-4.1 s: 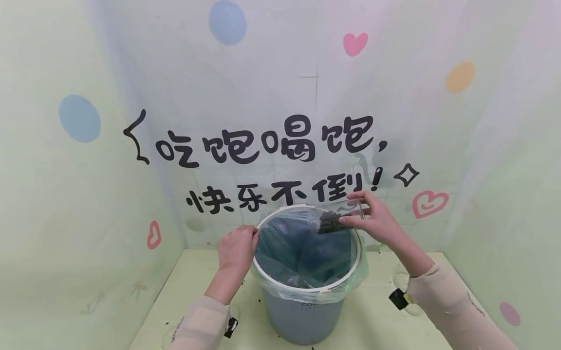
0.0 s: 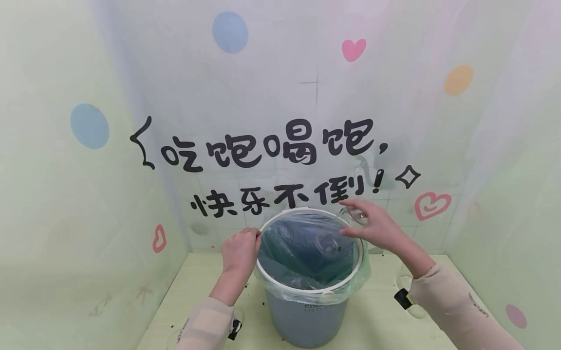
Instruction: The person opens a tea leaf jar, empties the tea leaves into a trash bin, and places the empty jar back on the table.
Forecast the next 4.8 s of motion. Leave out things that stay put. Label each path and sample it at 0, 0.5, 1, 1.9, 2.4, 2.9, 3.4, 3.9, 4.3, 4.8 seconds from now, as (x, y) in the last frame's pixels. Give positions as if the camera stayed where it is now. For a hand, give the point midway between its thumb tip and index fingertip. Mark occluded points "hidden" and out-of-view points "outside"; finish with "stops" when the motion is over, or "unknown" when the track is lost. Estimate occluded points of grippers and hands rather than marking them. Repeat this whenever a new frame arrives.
clear plastic tea jar: (342, 230) (342, 233) (342, 232) (346, 224) (351, 215) (355, 206) (362, 201) (370, 199) (377, 203) (383, 213)
right hand: (332, 217) (330, 222) (332, 220) (342, 220) (347, 215) (353, 204) (360, 200) (369, 201) (375, 205) (378, 214)

